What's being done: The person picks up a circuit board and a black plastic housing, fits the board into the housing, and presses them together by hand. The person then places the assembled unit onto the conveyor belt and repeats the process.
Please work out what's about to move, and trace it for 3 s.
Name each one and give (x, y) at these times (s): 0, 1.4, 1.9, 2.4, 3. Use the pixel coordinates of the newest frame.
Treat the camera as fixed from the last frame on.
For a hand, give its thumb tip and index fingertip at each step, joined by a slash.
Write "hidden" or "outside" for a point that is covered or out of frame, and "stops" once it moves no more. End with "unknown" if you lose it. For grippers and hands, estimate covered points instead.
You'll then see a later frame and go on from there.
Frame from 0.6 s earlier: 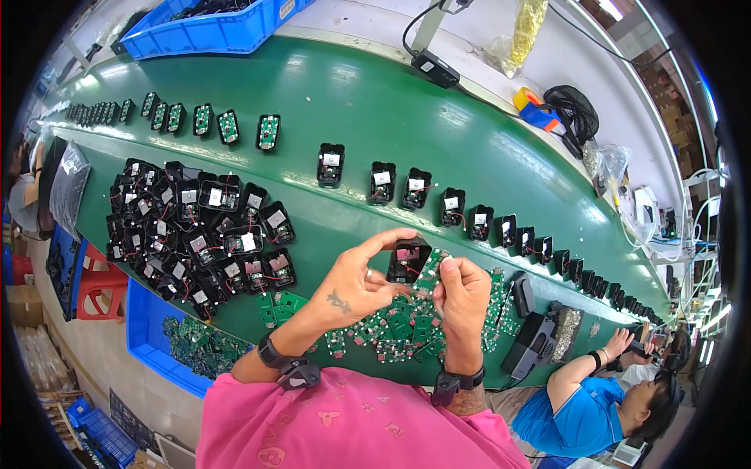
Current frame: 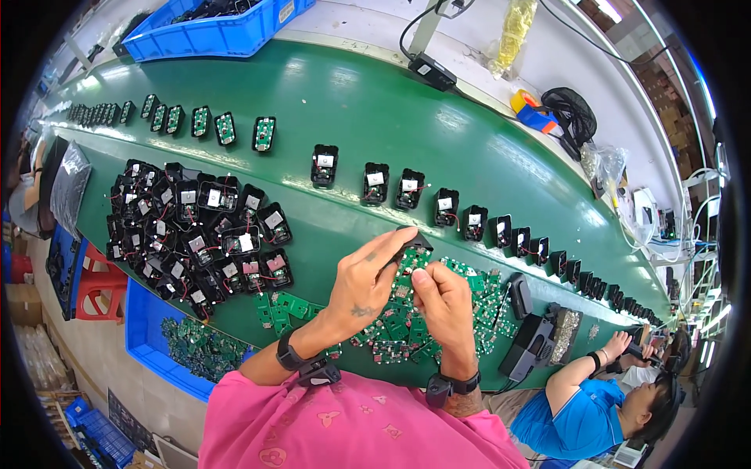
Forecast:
black plastic housing: (411, 254) (401, 260) (374, 236) (287, 140) hidden
green circuit board: (412, 265) (401, 258) (374, 234) (287, 138) hidden
left hand: (389, 263)/(412, 226) (391, 251)/(399, 232) (364, 231)/(370, 213) (282, 131)/(285, 120) (294, 164)/(305, 121)
right hand: (415, 271)/(419, 294) (408, 262)/(416, 224) (376, 238)/(380, 210) (366, 301)/(374, 280) (365, 291)/(374, 281)

